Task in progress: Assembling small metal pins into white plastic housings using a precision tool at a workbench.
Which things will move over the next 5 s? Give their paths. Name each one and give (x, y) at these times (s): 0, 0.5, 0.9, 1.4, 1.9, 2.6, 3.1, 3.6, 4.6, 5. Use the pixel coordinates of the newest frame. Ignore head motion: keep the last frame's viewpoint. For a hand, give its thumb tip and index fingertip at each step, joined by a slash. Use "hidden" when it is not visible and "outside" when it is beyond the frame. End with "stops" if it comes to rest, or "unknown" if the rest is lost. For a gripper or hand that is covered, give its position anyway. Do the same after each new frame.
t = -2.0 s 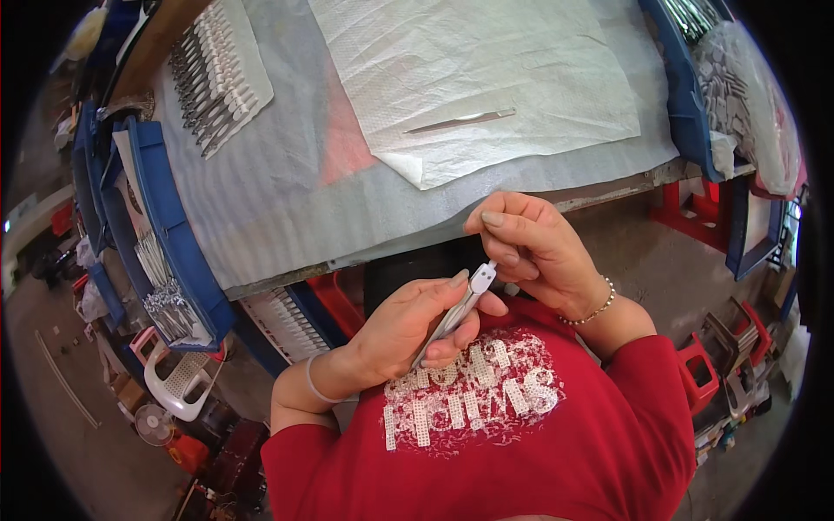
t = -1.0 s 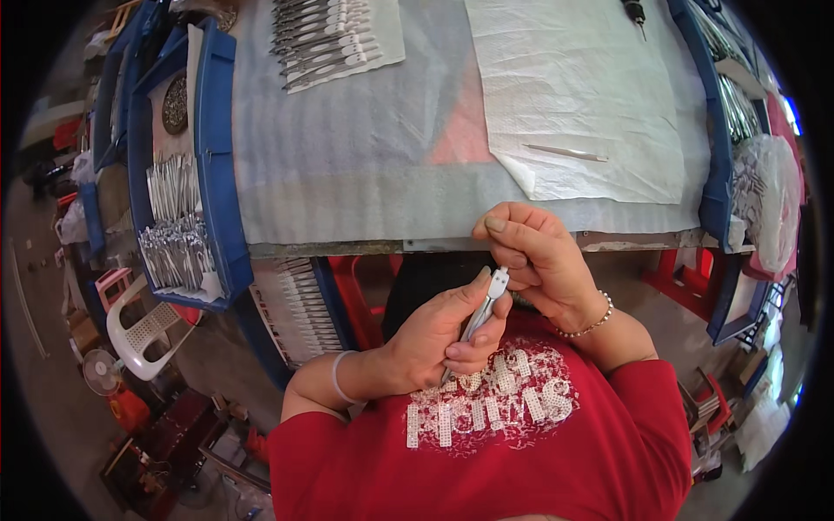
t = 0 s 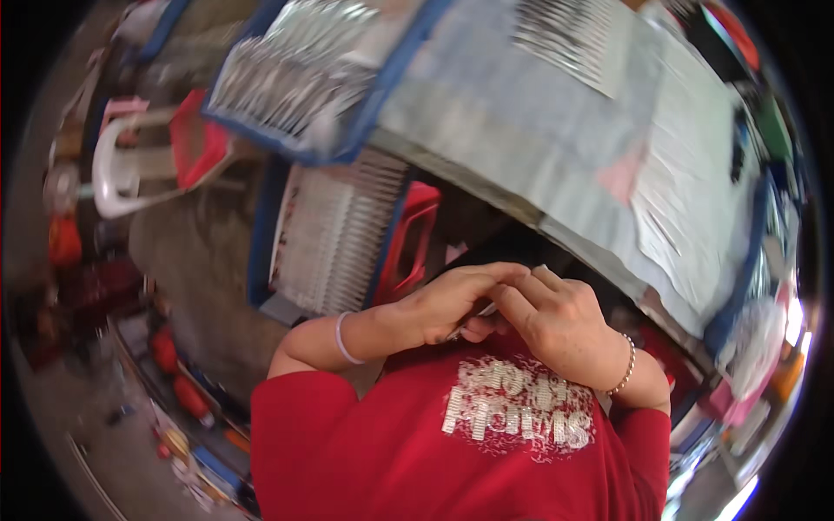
metal drawing compass with white head: (480, 314) (343, 225) (288, 276) (291, 282) hidden hidden hidden hidden hidden hidden
metal drawing compass with white head: (558, 61) (558, 61) (558, 61) (558, 61) (558, 61) (558, 61) (549, 55) (534, 249) (505, 301) (509, 300)
small screwdriver with gray-green handle: (559, 327) (559, 327) hidden hidden hidden (550, 327) (565, 321) (572, 330) (541, 312) (535, 309)
left hand: (508, 273)/(529, 284) (297, 276)/(301, 262) (283, 320)/(275, 309) (287, 321)/(275, 311) (307, 329)/(302, 318) (502, 219)/(521, 207) (550, 28)/(556, 28) (544, 248)/(554, 241) (512, 305)/(519, 313) (514, 304)/(511, 303)
right hand: (510, 323)/(506, 300) (361, 226)/(355, 215) (300, 275)/(294, 269) (299, 280)/(296, 276) (350, 282)/(347, 274) (547, 331)/(550, 327) (551, 322)/(557, 315) (560, 343)/(573, 322) (547, 339)/(546, 315) (541, 335)/(539, 312)

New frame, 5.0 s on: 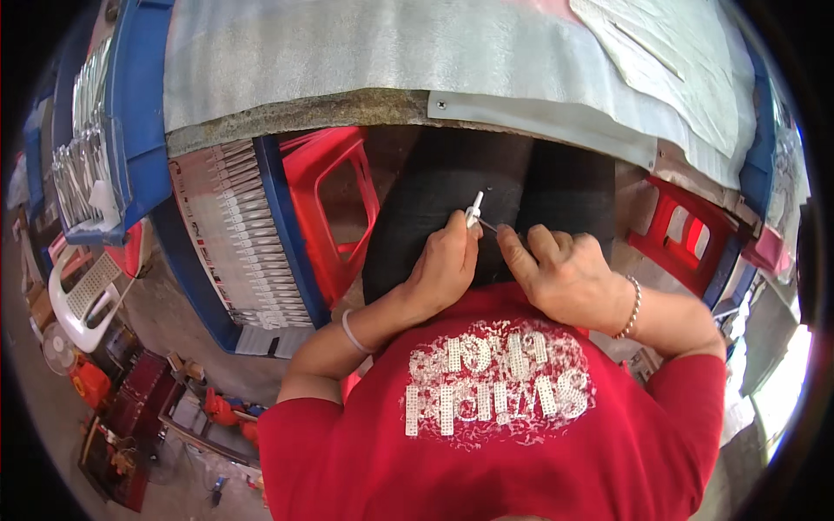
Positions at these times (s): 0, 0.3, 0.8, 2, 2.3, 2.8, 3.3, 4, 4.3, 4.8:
metal drawing compass with white head: (470, 221) (477, 222) (467, 217) (462, 214) stops
small screwdriver with gray-green handle: (499, 232) (497, 232) (487, 220) (487, 225) (487, 222) (509, 226) (508, 234) (502, 221) (489, 219) (479, 217)
right hand: (526, 259)/(508, 232) (523, 264)/(510, 236) (511, 244)/(483, 218) (513, 260)/(499, 225) (508, 249)/(496, 225) (508, 238)/(501, 221) (530, 262)/(519, 232) (522, 243)/(507, 207) (512, 244)/(497, 216) (518, 252)/(491, 216)

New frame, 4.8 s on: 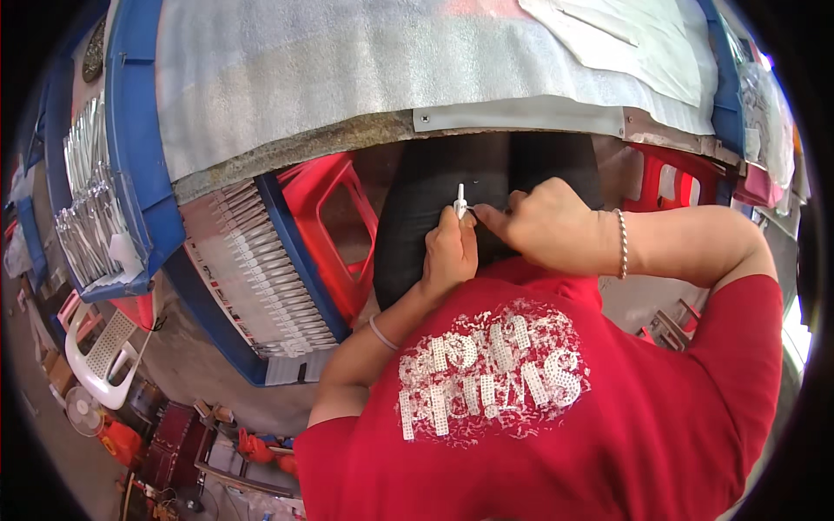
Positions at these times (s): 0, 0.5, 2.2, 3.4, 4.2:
small screwdriver with gray-green handle: (477, 212) hidden (490, 210) (498, 222) (490, 216)
right hand: (518, 238)/(488, 209) (512, 234)/(486, 208) (513, 227)/(491, 204) (524, 248)/(508, 222) (507, 235)/(491, 211)

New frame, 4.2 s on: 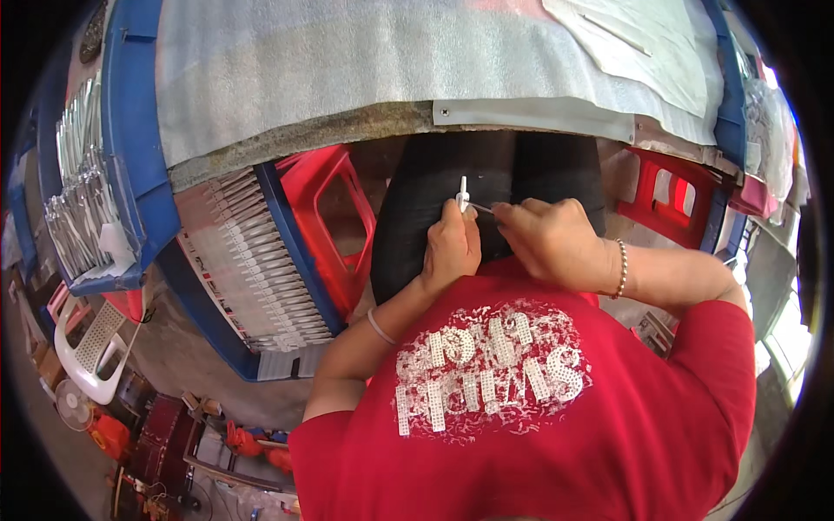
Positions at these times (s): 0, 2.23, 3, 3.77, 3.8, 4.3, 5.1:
metal drawing compass with white head: (463, 204) (462, 206) (462, 197) (479, 231) (480, 232) (478, 217) (469, 236)
small screwdriver with gray-green handle: (495, 212) (487, 212) (496, 203) (525, 189) stops
left hand: (472, 213)/(466, 213) (468, 213)/(467, 214) (469, 207)/(467, 206) (483, 231)/(485, 224) (483, 233)/(484, 226) (477, 219)/(476, 213) (467, 236)/(466, 231)
right hand: (513, 231)/(498, 207) (512, 235)/(494, 210) (505, 207)/(496, 204) (473, 259)/(479, 271) (474, 261)/(483, 273) (467, 247)/(484, 263) (461, 264)/(474, 279)

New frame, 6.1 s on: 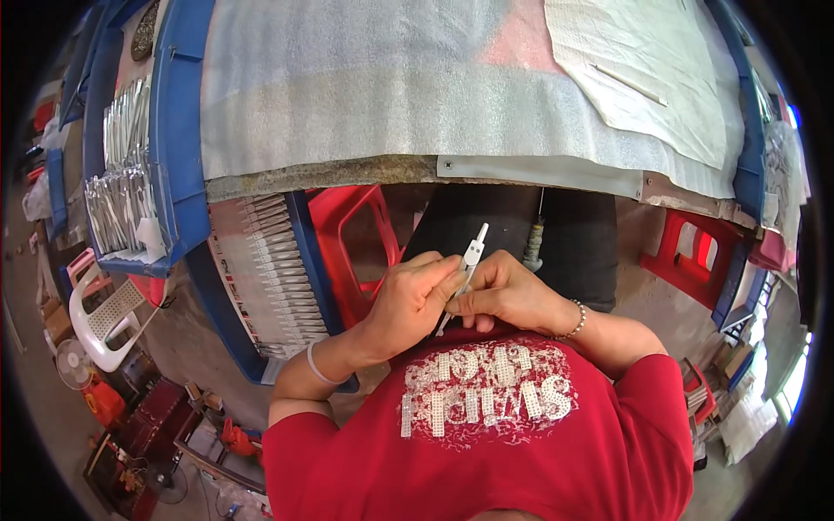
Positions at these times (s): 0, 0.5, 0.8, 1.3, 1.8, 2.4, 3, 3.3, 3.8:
metal drawing compass with white head: (464, 275) (458, 279) (458, 279) (458, 272) (469, 283) (471, 279) (478, 265) (480, 264) (484, 259)
small screwdriver with gray-green handle: (534, 240) (534, 240) (534, 240) (530, 236) (556, 285) (525, 283) (522, 285) (511, 274) (501, 269)
left hand: (460, 277)/(460, 268) (457, 278)/(468, 268) (447, 278)/(472, 278) (458, 259)/(475, 264) (466, 271)/(488, 272) (482, 271)/(496, 276) (485, 271)/(499, 272) (487, 270)/(494, 272) (489, 267)/(481, 269)
right hand: (449, 304)/(465, 319) (447, 308)/(456, 319) (469, 299)/(471, 317) (525, 255)/(538, 219) (560, 301)/(551, 279) (549, 317)/(532, 284) (538, 293)/(523, 275) (538, 299)/(521, 273) (527, 295)/(508, 272)

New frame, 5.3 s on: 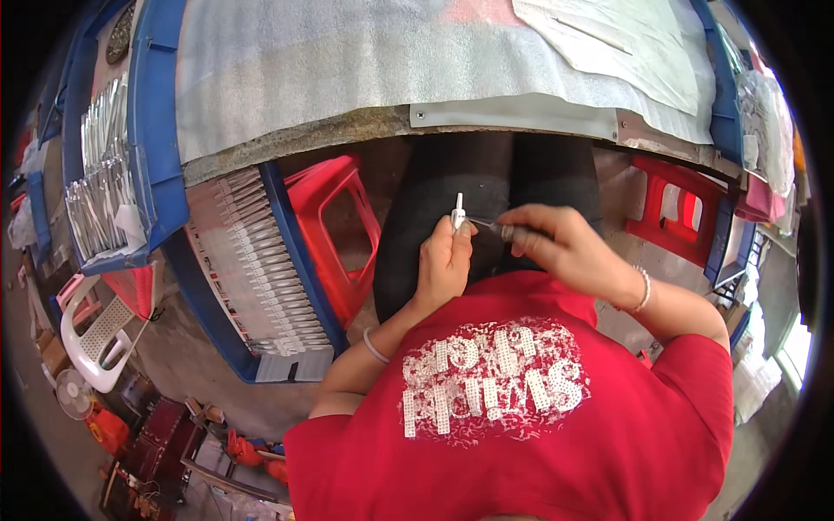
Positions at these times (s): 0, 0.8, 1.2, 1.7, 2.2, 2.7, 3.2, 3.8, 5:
small screwdriver with gray-green handle: (511, 233) (481, 219) (517, 226) (484, 220) (489, 223) (491, 222) (471, 213) (476, 213) (502, 226)
right hand: (522, 244)/(503, 224) (506, 243)/(486, 216) (496, 207)/(492, 219) (508, 244)/(489, 219) (506, 242)/(495, 223) (492, 223)/(496, 245) (497, 231)/(495, 219) (500, 239)/(497, 223) (519, 259)/(513, 231)

